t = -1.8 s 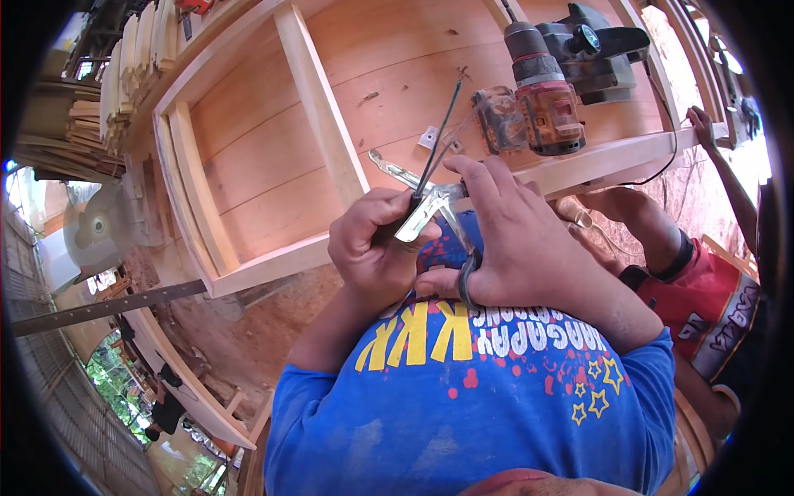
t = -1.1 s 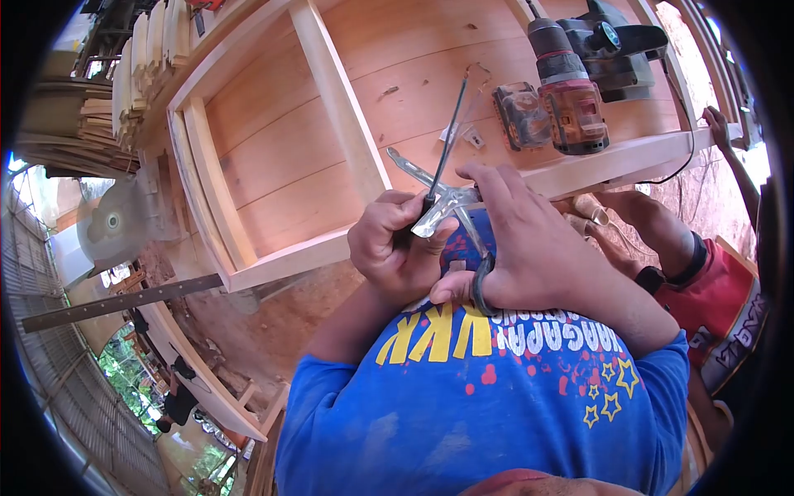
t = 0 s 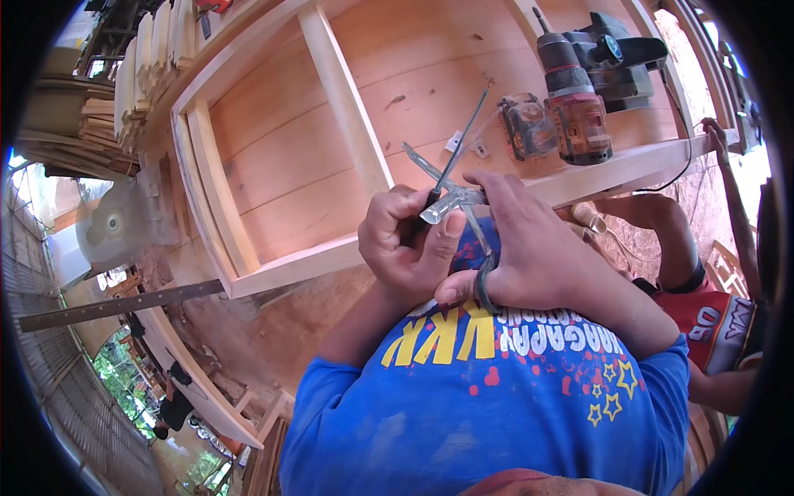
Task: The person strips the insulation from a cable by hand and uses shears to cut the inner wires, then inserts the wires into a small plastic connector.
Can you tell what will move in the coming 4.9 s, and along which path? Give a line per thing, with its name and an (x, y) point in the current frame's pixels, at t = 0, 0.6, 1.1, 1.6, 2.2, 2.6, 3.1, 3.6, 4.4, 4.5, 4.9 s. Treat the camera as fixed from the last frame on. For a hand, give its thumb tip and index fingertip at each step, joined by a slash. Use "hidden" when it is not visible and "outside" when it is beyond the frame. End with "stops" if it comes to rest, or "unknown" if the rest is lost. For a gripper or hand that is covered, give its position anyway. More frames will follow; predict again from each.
black-handled metal shears: (459, 197) (464, 186) (486, 186) (481, 210) (536, 194) (521, 204) (511, 201) (513, 194) (512, 200) stops
black two-wire cable: (433, 196) (427, 171) (448, 183) (401, 172) (444, 199) (450, 176) (466, 194) (474, 189) (476, 197) (482, 202) (481, 206)
left hand: (457, 215)/(419, 199) (450, 187)/(426, 171) (460, 202)/(449, 189) (421, 177)/(411, 173) (445, 196)/(469, 167) (452, 198)/(452, 166) (471, 213)/(471, 191) (479, 207)/(480, 186) (479, 212)/(478, 194) (487, 220)/(488, 202) (486, 222)/(487, 204)
right hand: (450, 297)/(485, 174) (504, 274)/(490, 179) (484, 203)/(476, 180) (492, 230)/(481, 208) (526, 210)/(512, 193) (524, 208)/(524, 197) (504, 212)/(523, 207) (506, 208)/(528, 204) (505, 214)/(526, 213) (510, 214)/(517, 207) (501, 218)/(522, 213)

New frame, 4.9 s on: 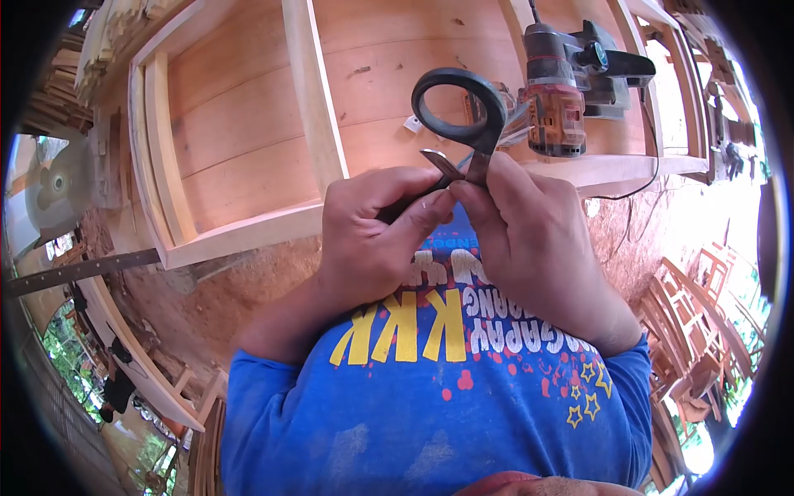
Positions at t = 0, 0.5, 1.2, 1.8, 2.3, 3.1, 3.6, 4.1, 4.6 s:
black-handled metal shears: (475, 175) (481, 178) (475, 164) (447, 192) (442, 190) (438, 194) (470, 195) (440, 211) (413, 180)
black two-wire cable: (443, 181) (436, 172) (449, 179) (421, 162) (416, 162) (420, 168) (403, 144) (399, 154) (359, 134)
left hand: (447, 199)/(449, 180) (440, 192)/(440, 171) (452, 200)/(453, 185) (421, 191)/(418, 158) (410, 188)/(407, 160) (421, 199)/(417, 180) (399, 164)/(406, 149) (442, 182)/(443, 161) (399, 146)/(404, 148)
right hand: (466, 196)/(489, 193) (474, 205)/(494, 199) (478, 193)/(489, 181) (479, 218)/(464, 173) (469, 217)/(457, 175) (465, 222)/(451, 181) (488, 211)/(490, 169) (458, 218)/(480, 180) (522, 171)/(582, 135)

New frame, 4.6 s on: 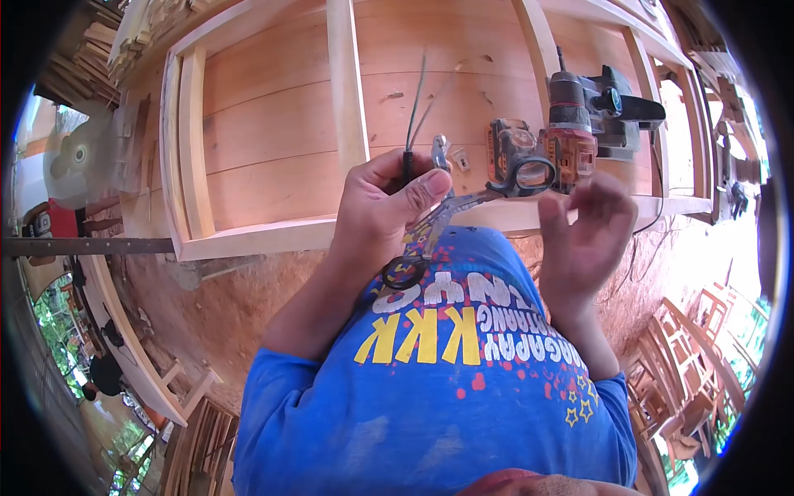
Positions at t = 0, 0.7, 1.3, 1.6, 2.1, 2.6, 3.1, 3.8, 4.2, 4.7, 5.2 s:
black-handled metal shears: (449, 205) (480, 193) (496, 199) (493, 199) (494, 199) (495, 209) (500, 220) (501, 216) (507, 231) (503, 217) (495, 210)
black two-wire cable: (407, 159) (417, 164) (446, 195) (450, 198) (444, 184) (446, 189) (463, 209) (468, 203) (453, 190) stops
left hand: (441, 174)/(443, 176) (452, 188)/(455, 177) (450, 209)/(457, 213) (444, 207)/(452, 206) (439, 201)/(450, 195) (441, 203)/(450, 201) (462, 223)/(468, 214) (463, 218)/(472, 213) (441, 201)/(456, 191) (450, 204)/(460, 194) (449, 204)/(459, 200)
right hand: (540, 205)/(592, 177) (488, 183)/(469, 193) (476, 214)/(481, 205) (474, 212)/(476, 203) (479, 203)/(482, 195) (474, 213)/(481, 206) (482, 223)/(483, 212) (482, 221)/(487, 214) (488, 237)/(498, 225) (482, 221)/(488, 210) (474, 213)/(481, 203)

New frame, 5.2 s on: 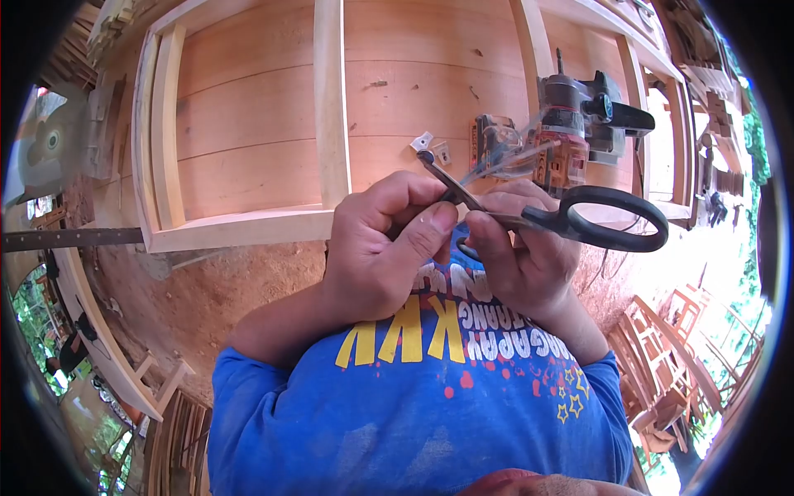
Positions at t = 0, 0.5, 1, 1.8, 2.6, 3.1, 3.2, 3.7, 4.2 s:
black-handled metal shears: (491, 216) (493, 214) (488, 224) (484, 213) (432, 233) (393, 259) (384, 264) (345, 250) (374, 242)
black two-wire cable: (449, 195) (458, 197) (447, 187) (440, 185) (371, 248) (317, 262) (324, 279) (298, 269) (269, 214)
left hand: (444, 207)/(453, 202) (450, 214)/(459, 213) (440, 201)/(450, 198) (436, 205)/(447, 198) (390, 256)/(405, 244) (328, 277)/(347, 258) (328, 289)/(347, 269) (293, 280)/(315, 256) (270, 234)/(290, 220)
right hand: (469, 217)/(477, 208) (472, 213)/(476, 202) (470, 225)/(478, 218) (466, 216)/(471, 208) (414, 240)/(417, 245) (384, 269)/(388, 270) (371, 271)/(376, 271) (338, 262)/(343, 262) (370, 254)/(377, 256)

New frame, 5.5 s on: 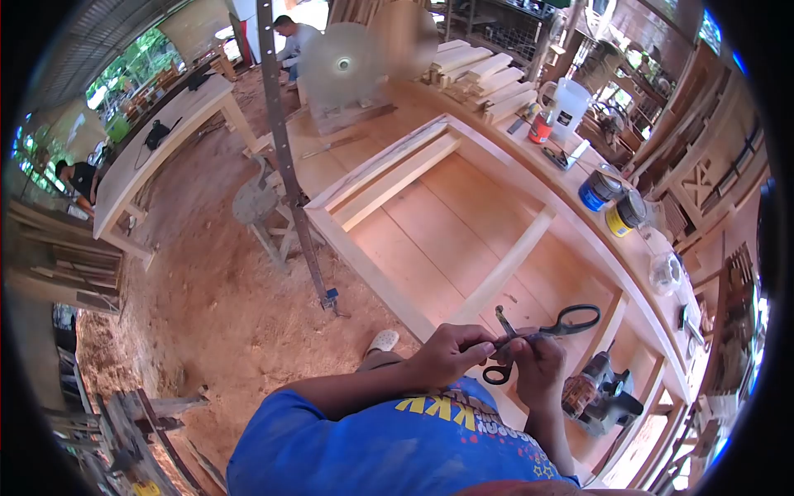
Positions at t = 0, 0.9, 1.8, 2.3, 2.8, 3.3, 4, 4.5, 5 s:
black-handled metal shears: (516, 337) (494, 317) (551, 352) (551, 344) (546, 338) (538, 335) (536, 339) (526, 338) (522, 339)
black two-wire cable: (499, 342) (448, 329) (493, 298) (504, 287) (524, 313) (533, 318) (531, 319) (523, 321) (520, 323)
left hand: (492, 348)/(497, 352) (451, 337)/(450, 319) (487, 310)/(483, 295) (500, 289)/(499, 284) (517, 312)/(521, 313) (522, 317)/(528, 317) (522, 322)/(526, 317) (519, 329)/(517, 321) (515, 329)/(514, 324)
right hand: (516, 341)/(509, 341) (494, 313)/(492, 323) (553, 357)/(545, 351) (543, 347)/(545, 342) (532, 337)/(545, 325) (534, 340)/(547, 331) (530, 343)/(543, 332) (523, 337)/(533, 333) (520, 339)/(531, 334)

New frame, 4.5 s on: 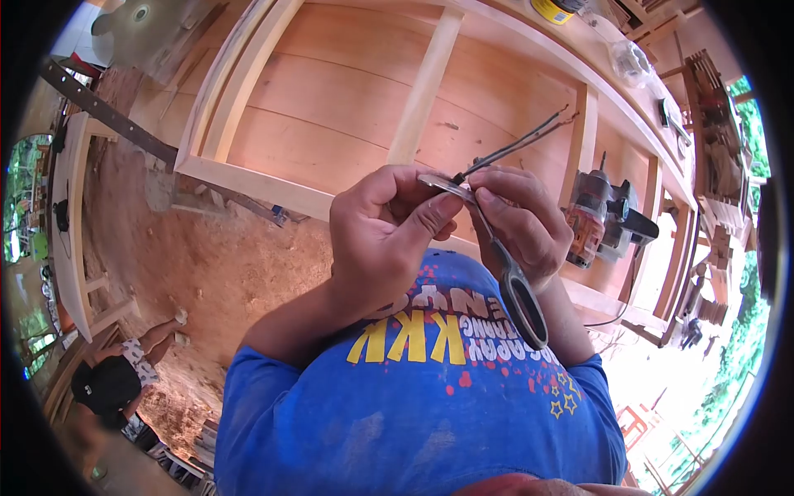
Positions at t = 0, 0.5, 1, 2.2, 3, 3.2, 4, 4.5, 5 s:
black-handled metal shears: (474, 203) (466, 209) (457, 217) (476, 224) (471, 216) (466, 210) (462, 213) (461, 218) (463, 224)
black two-wire cable: (457, 180) (451, 186) (448, 188) (476, 200) (469, 193) (465, 190) (462, 193) (457, 197) (464, 202)
left hand: (452, 197)/(446, 182) (446, 202)/(444, 189) (438, 196)/(443, 198) (462, 200)/(469, 198) (458, 198)/(457, 193) (454, 195)/(454, 198) (456, 198)/(452, 208) (449, 201)/(452, 209) (453, 197)/(459, 210)
right hand: (470, 201)/(481, 195) (465, 207)/(478, 201) (469, 230)/(471, 212) (485, 248)/(494, 224) (476, 234)/(490, 215) (470, 228)/(483, 208) (467, 231)/(476, 211) (467, 241)/(477, 215) (471, 252)/(480, 224)

